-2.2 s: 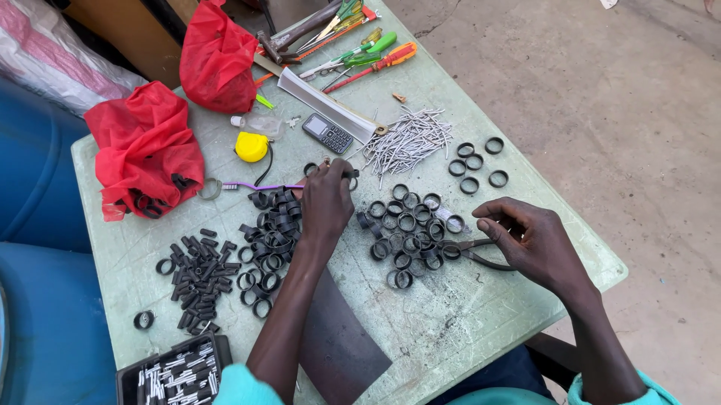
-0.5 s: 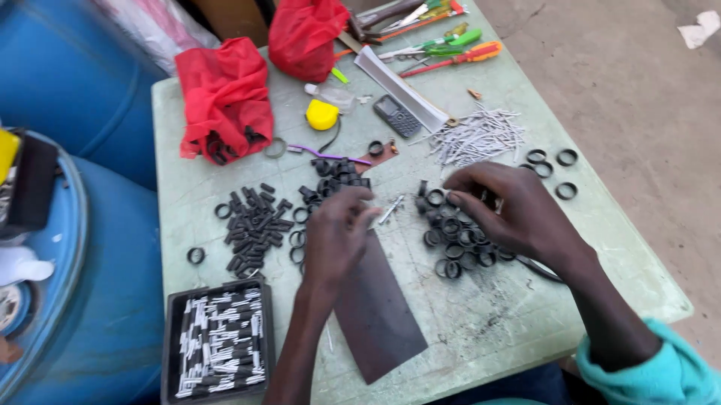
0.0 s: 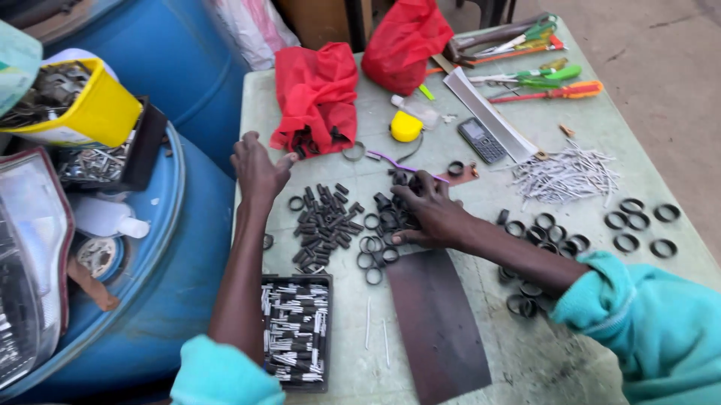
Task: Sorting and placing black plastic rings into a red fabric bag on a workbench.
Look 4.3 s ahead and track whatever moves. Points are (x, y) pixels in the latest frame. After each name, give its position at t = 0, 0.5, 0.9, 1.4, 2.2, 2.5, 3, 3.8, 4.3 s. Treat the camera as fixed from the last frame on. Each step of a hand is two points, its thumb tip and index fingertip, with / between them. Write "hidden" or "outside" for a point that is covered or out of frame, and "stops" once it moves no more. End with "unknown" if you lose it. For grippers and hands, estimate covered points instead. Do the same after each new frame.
red fabric bag: (315, 97) (314, 93) (299, 76) (317, 147) outside outside outside outside outside
left hand: (296, 156)/(257, 135) (274, 119)/(276, 117) (243, 70)/(247, 71) unknown
right hand: (391, 238)/(394, 189) (331, 147)/(352, 109) (340, 69)/(341, 71) unknown

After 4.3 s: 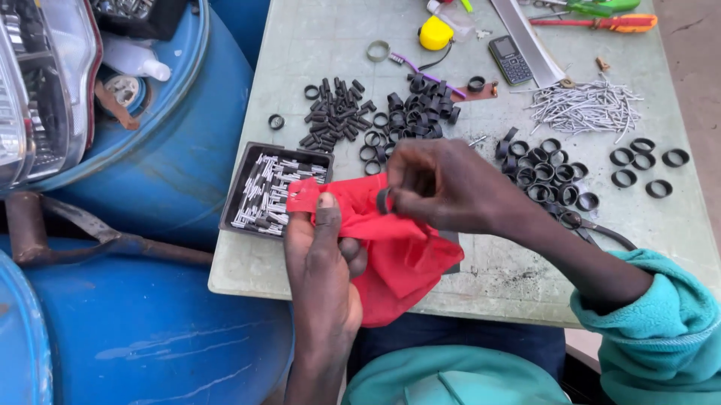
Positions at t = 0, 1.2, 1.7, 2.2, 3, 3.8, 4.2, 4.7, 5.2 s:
red fabric bag: (389, 253) (358, 256) (394, 272) (396, 264) (394, 263) (383, 260) (394, 244) (386, 240) (381, 246)
left hand: (326, 194)/(339, 190) (333, 234)/(310, 198) (371, 231)/(369, 227) (397, 222)/(402, 205) (412, 227)/(401, 190) (377, 232)/(361, 198) (383, 241)/(349, 207) (326, 223)/(332, 211) (283, 271)/(287, 258)
right hand: (398, 202)/(393, 203) (410, 211)/(401, 206) (393, 203)/(390, 214) (385, 196)/(385, 197) (395, 202)/(397, 198) (403, 217)/(410, 224) (438, 166)/(420, 175) (442, 169)/(430, 177) (447, 165)/(427, 166)

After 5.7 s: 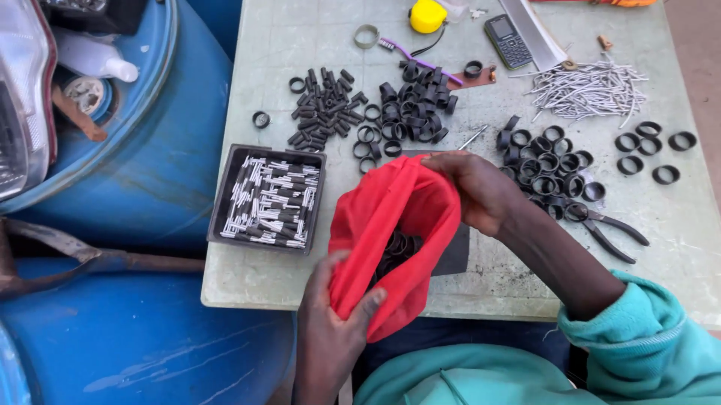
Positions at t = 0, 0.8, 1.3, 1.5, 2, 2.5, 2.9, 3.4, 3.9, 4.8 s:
red fabric bag: (394, 245) (371, 260) (379, 252) (382, 251) (383, 247) (363, 257) (371, 252) (376, 246) (372, 248) (372, 261)
handful of black plastic rings: (417, 104) (417, 104) (415, 110) (416, 111) (439, 149) hidden hidden hidden hidden hidden
small handful of black plastic rings: hidden hidden hidden hidden (395, 87) (395, 87) (395, 87) (393, 91) (424, 63) hidden
purple toothbrush: (419, 62) (419, 62) (419, 62) (419, 62) (419, 62) (419, 62) (419, 62) (398, 71) stops
left hand: (383, 290)/(352, 258) (292, 266)/(304, 260) (304, 257)/(319, 254) (306, 254)/(320, 247) (309, 235)/(317, 221) (291, 259)/(296, 241) (296, 266)/(302, 253) (302, 259)/(314, 249) (308, 260)/(308, 243) (295, 299)/(307, 278)
right hand: (422, 166)/(412, 170) (418, 121)/(420, 57) (406, 134)/(402, 103) (408, 137)/(403, 107) (454, 162)/(429, 152) (387, 202)/(368, 193) (416, 88)/(413, 52) (393, 125)/(388, 104) (410, 94)/(413, 85) (370, 175)/(335, 149)

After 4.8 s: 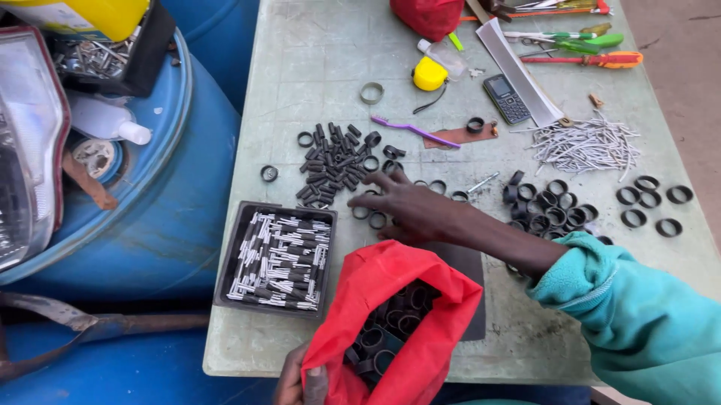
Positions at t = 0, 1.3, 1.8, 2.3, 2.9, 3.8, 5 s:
red fabric bag: (392, 321) (375, 320) (405, 325) (405, 322) (396, 326) (384, 327) (385, 332)
bunch of black plastic rings: (374, 208) (401, 325) hidden hidden hidden hidden hidden
left hand: (314, 368)/(323, 339) (323, 337)/(331, 311) (337, 386)/(351, 373) (335, 386)/(349, 368) (320, 355)/(331, 340) (307, 350)/(317, 338) (316, 333)/(328, 324)
right hand: (385, 229)/(350, 205) (424, 343)/(397, 349) (404, 244)/(372, 226) (374, 233)/(368, 233) (382, 225)/(363, 227) (448, 205)/(438, 181) (418, 325)/(401, 288)

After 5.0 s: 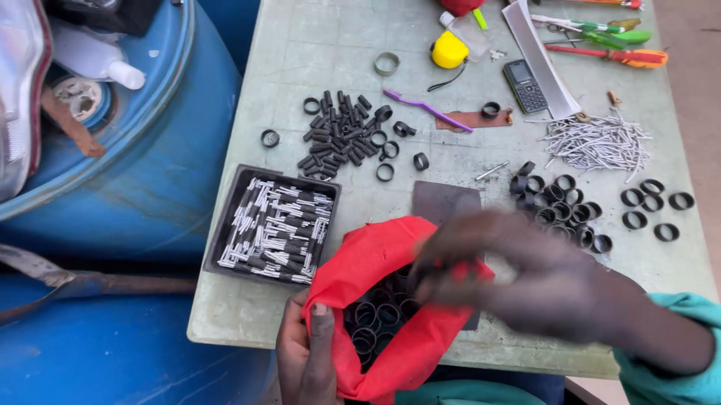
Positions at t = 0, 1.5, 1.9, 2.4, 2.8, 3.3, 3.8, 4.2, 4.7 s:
black plastic ring: (490, 110) (490, 110) (490, 110) (490, 110) (490, 110) (490, 110) (490, 110) (495, 88) hidden
left hand: (319, 305)/(330, 298) (313, 315)/(326, 303) (305, 326)/(314, 320) (305, 327)/(316, 323) (318, 315)/(326, 307) (326, 309)/(335, 300) (318, 318)/(325, 322) (323, 323)/(327, 311) (323, 334)/(326, 326)
right hand: (440, 305)/(427, 266) (421, 301)/(387, 294) (398, 167)/(391, 164) (407, 113)/(401, 99) (454, 168)/(446, 154) (533, 286)/(547, 308) (519, 99)/(517, 89) (504, 100)/(493, 93) (320, 107)/(335, 102)

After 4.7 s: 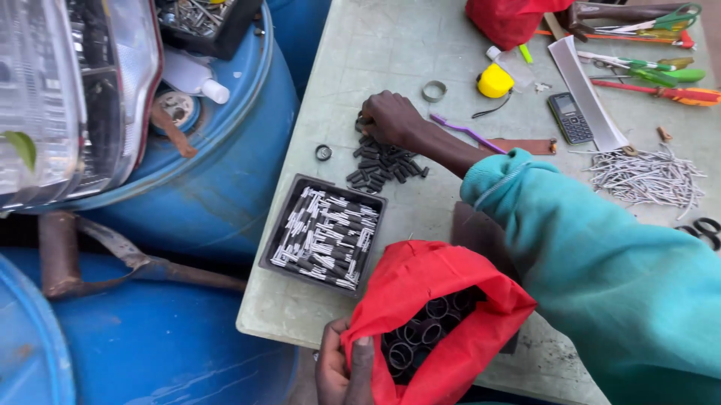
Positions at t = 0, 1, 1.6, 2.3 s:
red fabric bag: (434, 321) (439, 323) (424, 323) (469, 230)
left hand: (364, 337)/(365, 331) (372, 333)/(375, 323) (368, 311)/(380, 303) (381, 201)/(381, 217)
right hand: (369, 130)/(383, 126) (325, 154)/(327, 150) (481, 312)/(419, 307) (546, 100)/(593, 139)

